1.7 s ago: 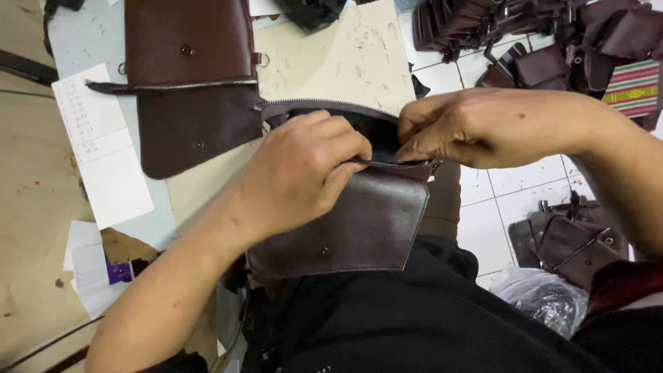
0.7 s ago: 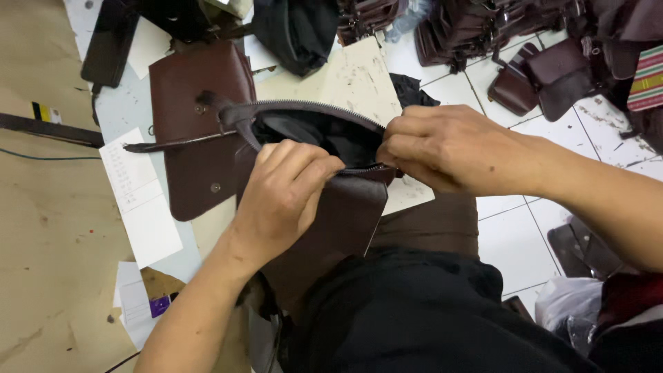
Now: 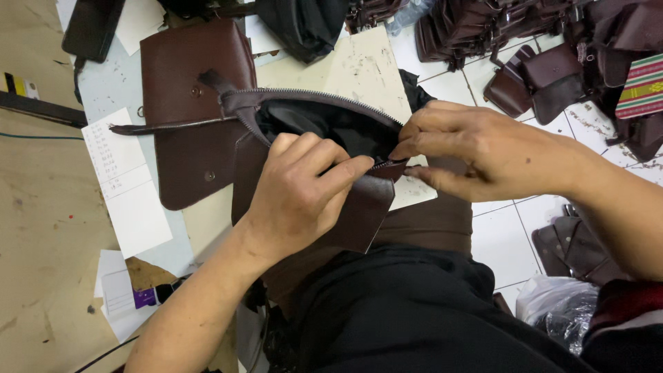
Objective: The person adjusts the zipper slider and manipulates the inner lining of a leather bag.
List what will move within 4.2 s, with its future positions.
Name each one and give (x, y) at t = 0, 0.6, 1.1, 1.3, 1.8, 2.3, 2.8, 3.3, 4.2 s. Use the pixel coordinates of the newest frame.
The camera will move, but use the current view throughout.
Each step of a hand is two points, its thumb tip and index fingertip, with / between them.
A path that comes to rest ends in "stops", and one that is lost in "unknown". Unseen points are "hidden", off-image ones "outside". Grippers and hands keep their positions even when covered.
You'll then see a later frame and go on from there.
brown leather zipper bag with black lining: (323, 161) (326, 166) (323, 168) (323, 169) (333, 201) (331, 213) (337, 212) (334, 210) (313, 177)
left hand: (341, 162)/(365, 163) (358, 179)/(374, 180) (370, 179)/(378, 180) (364, 179)/(377, 184) (386, 239)/(387, 235) (392, 230)/(387, 239) (379, 259)/(381, 253) (378, 253)/(360, 257) (378, 212)/(383, 217)
right hand: (417, 180)/(394, 158) (403, 185)/(401, 172) (393, 188)/(394, 178) (394, 187)/(394, 176) (415, 222)/(427, 225) (406, 234)/(417, 224) (416, 229)/(420, 235) (417, 225)/(422, 228) (394, 213)/(400, 210)

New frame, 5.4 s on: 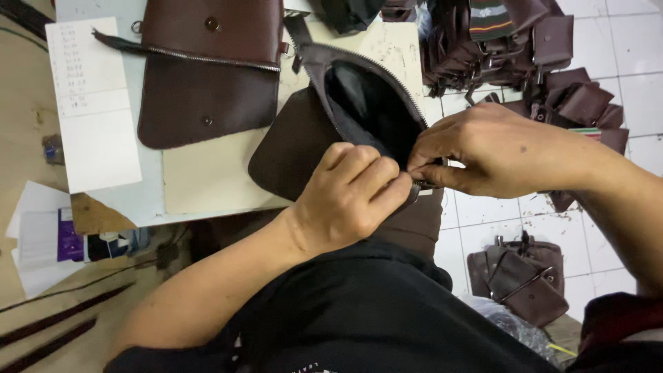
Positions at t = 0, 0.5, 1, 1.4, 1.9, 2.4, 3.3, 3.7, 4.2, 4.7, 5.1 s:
brown leather zipper bag with black lining: (344, 133) (350, 143) (348, 145) (348, 146) (366, 159) (368, 166) (374, 162) (380, 161) (382, 161) (382, 156) (391, 169)
left hand: (402, 169)/(402, 181) (417, 189)/(410, 194) (414, 180)/(408, 186) (410, 182)/(405, 193) (430, 201)/(425, 207) (432, 224)/(436, 216) (432, 201)/(415, 221) (434, 203)/(427, 209) (452, 218)/(438, 219) (433, 187)/(430, 187) (411, 176)/(413, 187)
right hand: (424, 180)/(416, 174) (426, 161)/(431, 155) (429, 187)/(410, 186) (422, 190)/(447, 189) (438, 204)/(418, 199) (433, 196)/(428, 200) (431, 210)/(451, 213) (446, 213)/(448, 217) (449, 196)/(441, 188) (464, 222)/(442, 182) (451, 218)/(442, 188)

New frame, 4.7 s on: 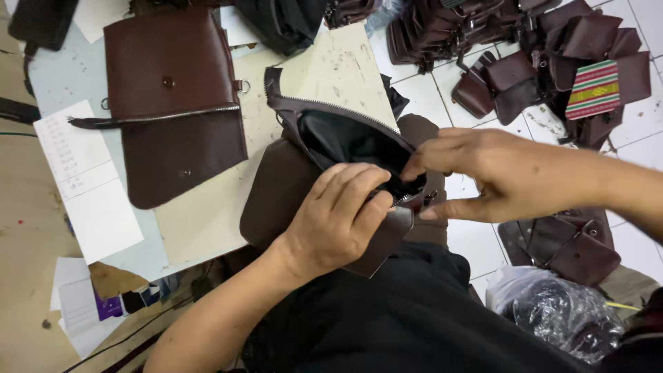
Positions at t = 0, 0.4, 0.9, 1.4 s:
brown leather zipper bag with black lining: (334, 176) (347, 186) (343, 189) (338, 189)
left hand: (384, 199)/(386, 196) (365, 190)/(370, 199) (359, 190)/(366, 203) (364, 187)/(369, 196)
right hand: (430, 223)/(404, 185) (418, 219)/(405, 191) (407, 202)/(396, 200) (421, 204)/(393, 198)

